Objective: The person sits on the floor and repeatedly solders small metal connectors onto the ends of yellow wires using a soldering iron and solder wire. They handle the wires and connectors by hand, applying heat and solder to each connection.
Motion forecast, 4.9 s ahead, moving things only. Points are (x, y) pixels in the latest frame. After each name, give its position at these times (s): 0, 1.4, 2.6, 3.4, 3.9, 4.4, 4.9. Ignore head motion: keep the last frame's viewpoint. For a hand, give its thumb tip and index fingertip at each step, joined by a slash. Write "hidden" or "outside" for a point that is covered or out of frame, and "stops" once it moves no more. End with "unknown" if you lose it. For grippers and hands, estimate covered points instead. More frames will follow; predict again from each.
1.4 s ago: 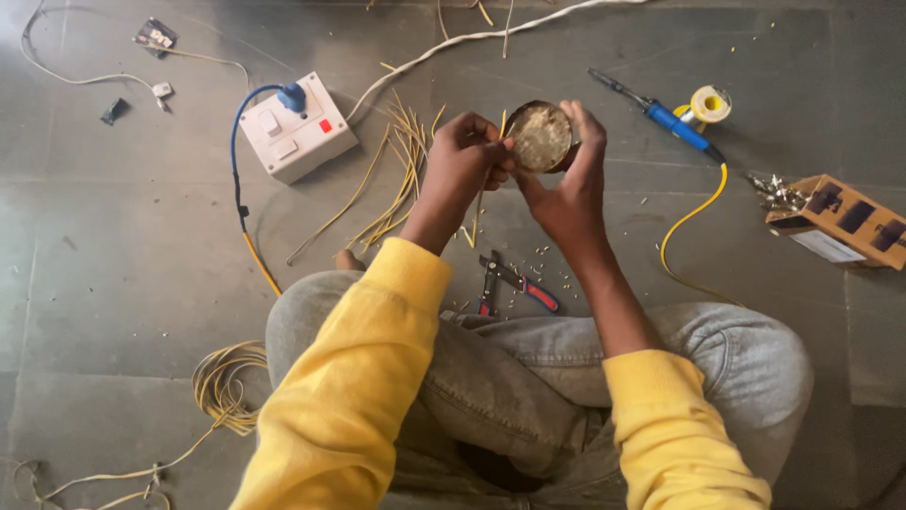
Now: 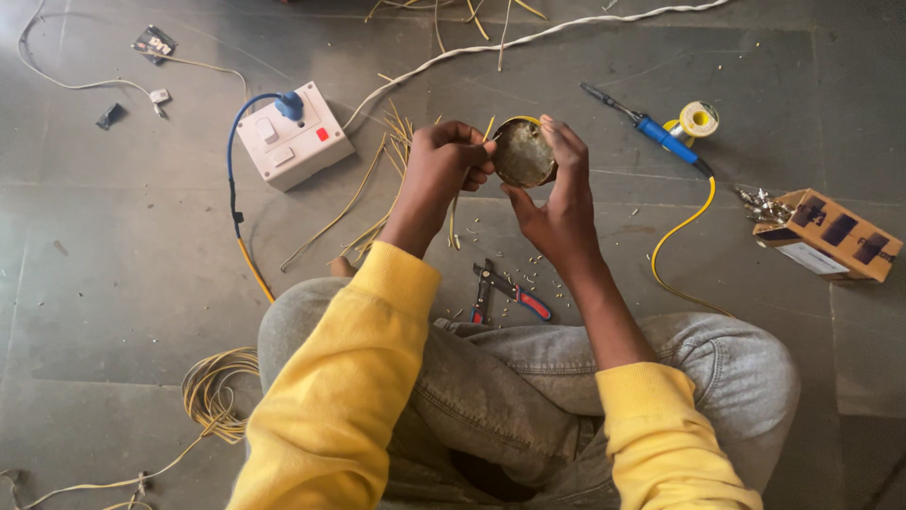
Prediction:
short yellow wire: (454, 210) (441, 224) (442, 227) (440, 226) (439, 227) (445, 226) (454, 206)
left hand: (491, 143)/(484, 149) (485, 144)/(480, 149) (485, 144)/(480, 150) (482, 143)/(478, 148) (484, 144)/(478, 149) (473, 131)/(468, 138) (476, 112)/(470, 120)
right hand: (505, 184)/(547, 124) (505, 181)/(546, 128) (500, 187)/(541, 128) (499, 186)/(548, 128) (500, 188)/(552, 126) (522, 193)/(571, 146) (681, 149)/(671, 151)

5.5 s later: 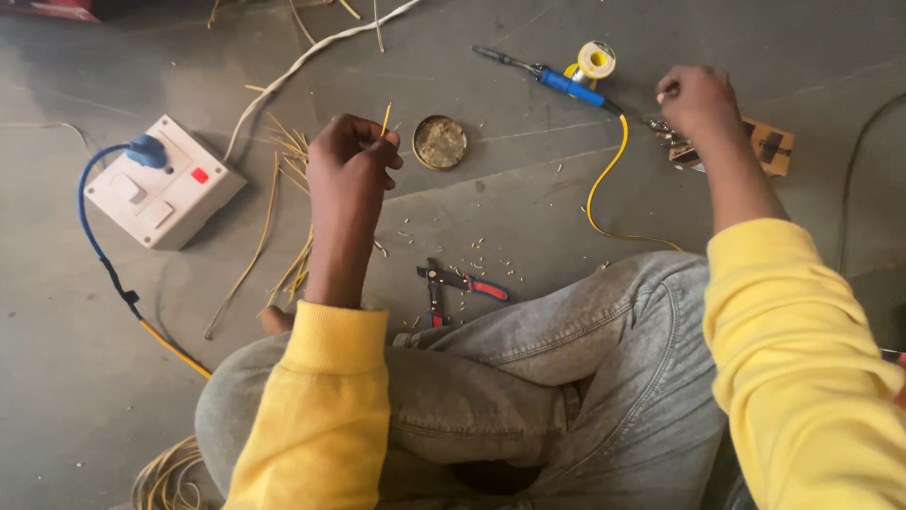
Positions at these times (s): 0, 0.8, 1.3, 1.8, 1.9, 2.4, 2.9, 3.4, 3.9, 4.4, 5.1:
short yellow wire: (385, 122) (395, 119) (404, 229) (419, 238) (351, 247) (351, 247) (374, 232) stops
blue soldering iron: (561, 82) (561, 82) (561, 82) (561, 82) (561, 82) (561, 82) (590, 61) (625, 55) (606, 61) (611, 58) (526, 118)
left hand: (389, 139)/(387, 137) (413, 131)/(401, 140) (433, 157)/(437, 164) (441, 186)/(442, 174) (446, 187)/(445, 177) (434, 172)/(434, 169) (441, 180)/(436, 170) (441, 184)/(436, 174) (443, 185)/(436, 172) (442, 184)/(432, 162) (465, 181)/(454, 177)
right hand: (666, 97)/(661, 89) (674, 128)/(677, 117) (489, 179)/(491, 166) (482, 176)/(482, 165) (481, 170)/(480, 159) (582, 76)/(561, 104) (636, 65)/(638, 68) (664, 39)/(680, 22) (634, 41)/(639, 34) (654, 30)/(648, 33) (553, 84)/(560, 78)

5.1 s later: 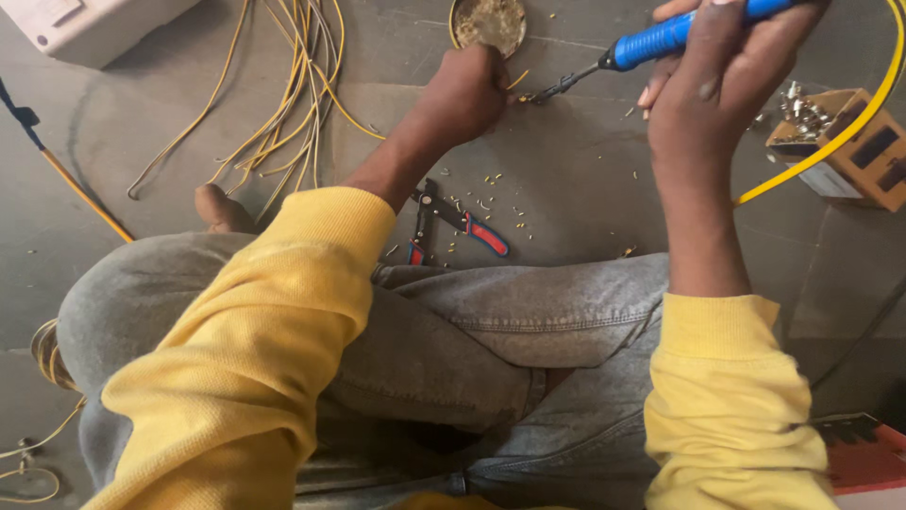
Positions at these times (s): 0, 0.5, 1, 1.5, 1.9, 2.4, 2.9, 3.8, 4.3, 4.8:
short yellow wire: (371, 133) (378, 139) (383, 140) (385, 142) (387, 141) (389, 140) (387, 139) (388, 139) (385, 136) (394, 137)
blue soldering iron: (658, 40) (627, 44) (593, 45) (575, 56) (570, 56) (560, 63) (610, 36) (656, 12) outside outside
right hand: outside (706, 8)/outside outside (649, 10)/(656, 11) (644, 8)/(654, 10) (634, 10)/(643, 11) outside outside outside outside

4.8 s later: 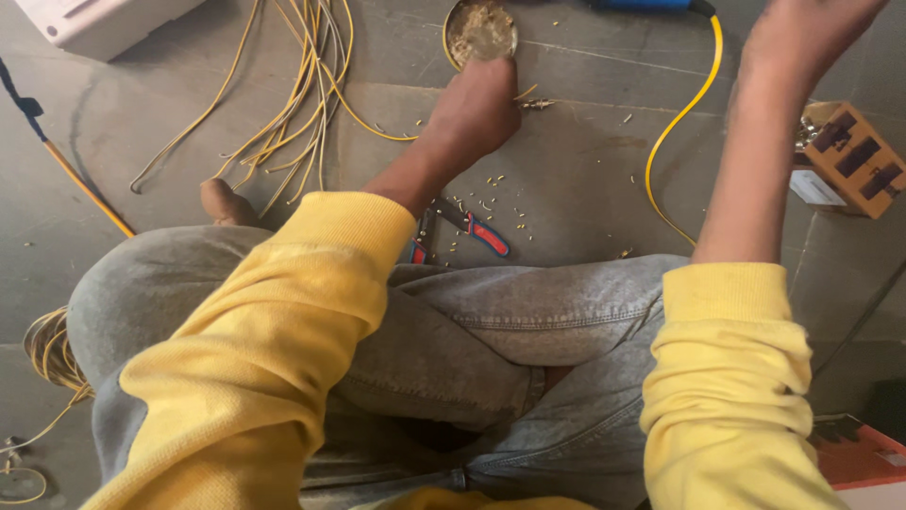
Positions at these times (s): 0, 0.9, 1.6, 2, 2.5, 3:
short yellow wire: (399, 137) (369, 138) stops
yellow solder wire spool: hidden (576, 21) (573, 45) (600, 33) (626, 11) hidden
left hand: (500, 102)/(500, 88) (542, 12)/(533, 14) (531, 42)/(519, 33) (555, 20)/(550, 39) (576, 47)/(575, 52) unknown
right hand: outside (607, 11)/(614, 13) (588, 42)/(589, 20) (631, 11)/(640, 13) outside outside

